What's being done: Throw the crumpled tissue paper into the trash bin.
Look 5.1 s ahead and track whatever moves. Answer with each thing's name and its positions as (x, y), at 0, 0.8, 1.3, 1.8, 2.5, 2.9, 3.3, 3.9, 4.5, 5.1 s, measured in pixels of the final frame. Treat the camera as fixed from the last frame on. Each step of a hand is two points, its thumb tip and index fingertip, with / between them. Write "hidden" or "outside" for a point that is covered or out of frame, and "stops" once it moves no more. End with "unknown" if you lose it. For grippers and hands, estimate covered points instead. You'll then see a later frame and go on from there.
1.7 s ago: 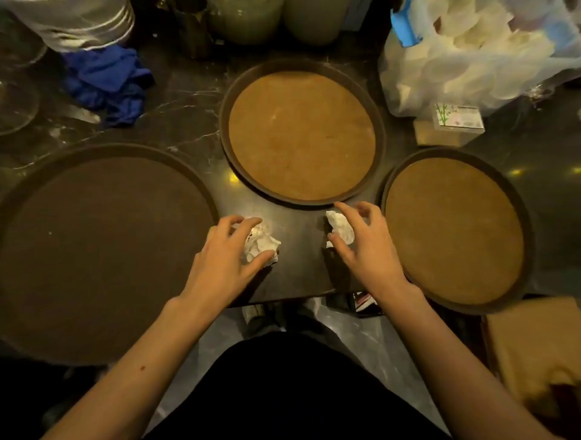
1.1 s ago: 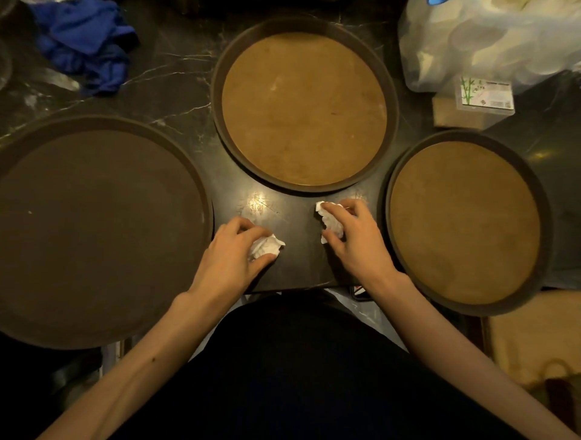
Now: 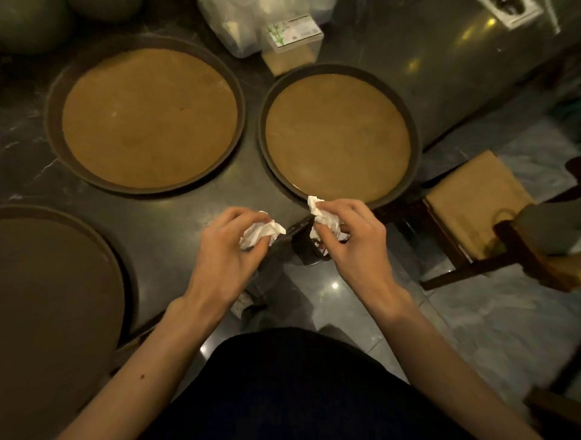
crumpled white tissue: (261, 233) (560, 325) (476, 275) (405, 261) (350, 241) (335, 239) (332, 238) (334, 240) (334, 240) hidden
crumpled white tissue: (325, 220) outside (520, 285) (436, 259) (368, 236) (349, 231) (345, 228) (348, 231) (348, 231) hidden
left hand: (273, 239)/(274, 223) (564, 326)/(578, 308) (484, 277)/(483, 260) (414, 257)/(406, 248) (355, 237)/(345, 234) (338, 237)/(330, 233) (334, 234)/(326, 229) (344, 235)/(339, 232) (394, 258)/(385, 251) (415, 296)/(394, 275)
right hand: (325, 226)/(324, 205) outside (514, 286)/(524, 269) (434, 260)/(437, 248) (368, 239)/(368, 232) (349, 233)/(349, 226) (347, 229)/(346, 223) (365, 233)/(361, 225) (404, 246)/(398, 237) (439, 269)/(435, 241)

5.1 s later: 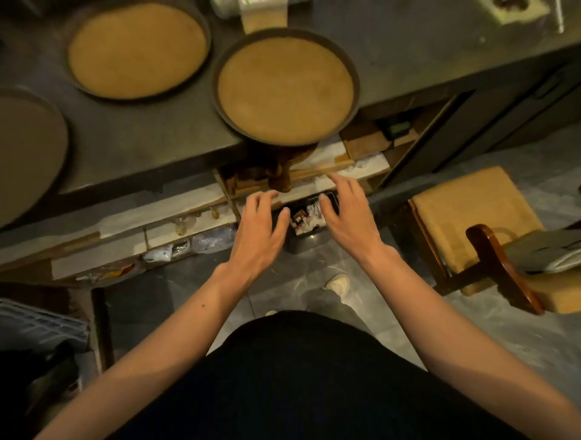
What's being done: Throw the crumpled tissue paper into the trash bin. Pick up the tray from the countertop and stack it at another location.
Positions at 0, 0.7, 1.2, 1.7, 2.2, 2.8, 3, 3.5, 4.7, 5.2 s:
round tan tray with dark rim: (286, 88) (286, 88) (286, 88) (291, 90) (288, 98) (292, 94) (293, 100) (236, 165) (30, 216) outside
left hand: (286, 210)/(278, 194) (273, 123)/(254, 104) (281, 88)/(253, 69) (253, 93)/(217, 80) (243, 90)/(209, 87) (244, 88)/(204, 87) (245, 100)/(198, 103) (179, 195)/(126, 222) outside outside
right hand: (322, 197)/(328, 174) (320, 109)/(326, 78) (354, 77)/(368, 47) (348, 85)/(368, 66) (335, 84)/(363, 77) (344, 69)/(365, 62) (343, 69)/(360, 58) (267, 112)/(277, 89) (53, 149)/(73, 118) (23, 118)/(49, 94)

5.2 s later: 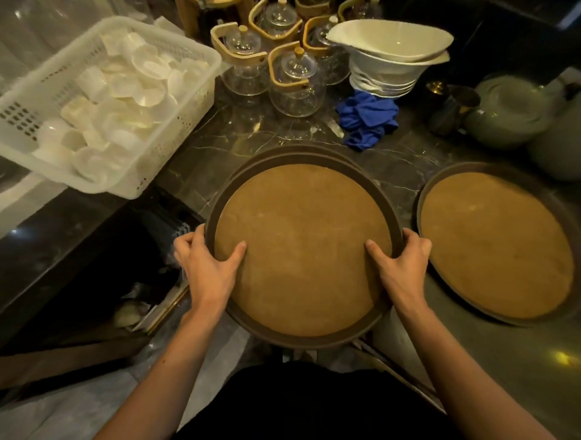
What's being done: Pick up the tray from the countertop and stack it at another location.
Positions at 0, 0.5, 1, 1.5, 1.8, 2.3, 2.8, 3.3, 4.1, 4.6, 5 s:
round tan tray with dark rim: (303, 249) (298, 223) (296, 222) (299, 222) (294, 220) (294, 220) (294, 220) (294, 220) (294, 220) hidden hidden
round tan tray with dark rim: (497, 243) (497, 243) (497, 243) (497, 243) (497, 243) (497, 243) (499, 243) (495, 250) (457, 268) (328, 259) (300, 251)
left hand: (245, 240)/(206, 223) (248, 209)/(217, 191) (248, 209)/(216, 186) (266, 213)/(247, 187) (337, 220)/(325, 196) (459, 241)/(449, 212) (452, 233)/(438, 202) (454, 239)/(425, 191) (405, 246)/(361, 192) (276, 236)/(227, 185) (244, 228)/(203, 191)
right hand: (368, 240)/(400, 228) (359, 221)/(390, 217) (357, 224)/(392, 220) (366, 229)/(396, 215) (413, 240)/(431, 222) (531, 270)/(555, 250) (559, 274)/outside (548, 275)/outside (526, 293)/outside (402, 280)/(466, 258) (371, 263)/(426, 239)

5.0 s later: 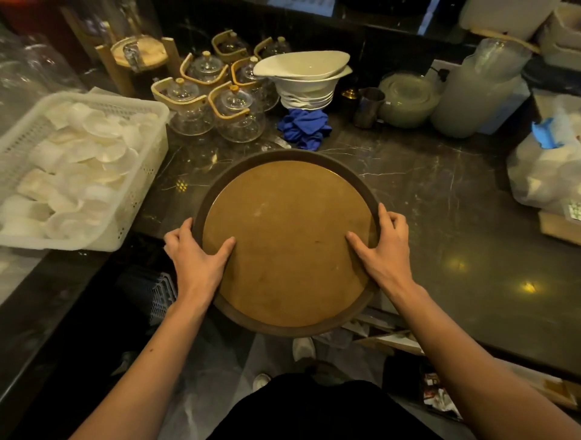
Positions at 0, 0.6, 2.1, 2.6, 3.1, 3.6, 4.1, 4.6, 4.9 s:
round tan tray with dark rim: (288, 242) (290, 229) (280, 228) (277, 228) (280, 229) (279, 231) (220, 317) outside outside
left hand: (234, 236)/(187, 217) (231, 229)/(196, 216) (222, 228)/(192, 216) (221, 228)/(192, 214) (222, 228)/(196, 231) (221, 250)/(199, 268) (154, 419)/outside unknown
right hand: (348, 233)/(382, 202) (341, 214)/(363, 189) (340, 210)/(358, 200) (340, 210)/(356, 202) (336, 208)/(353, 210) (322, 194)/(331, 190) (250, 244)/(252, 226) outside outside

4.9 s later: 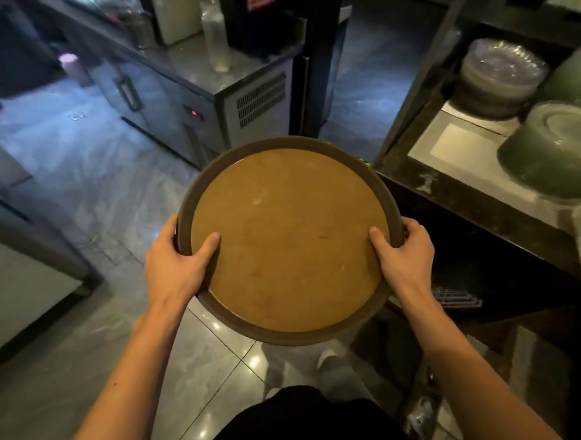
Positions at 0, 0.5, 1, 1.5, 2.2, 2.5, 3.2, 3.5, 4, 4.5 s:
round tan tray with dark rim: (290, 240) (282, 125) (285, 44) outside outside outside outside outside outside outside
left hand: (215, 229)/(189, 207) (225, 118)/(199, 101) (239, 31)/(222, 18) outside outside outside outside outside outside outside
right hand: (368, 221)/(386, 212) (344, 118)/(354, 116) (341, 42)/(353, 40) outside outside outside outside outside outside outside

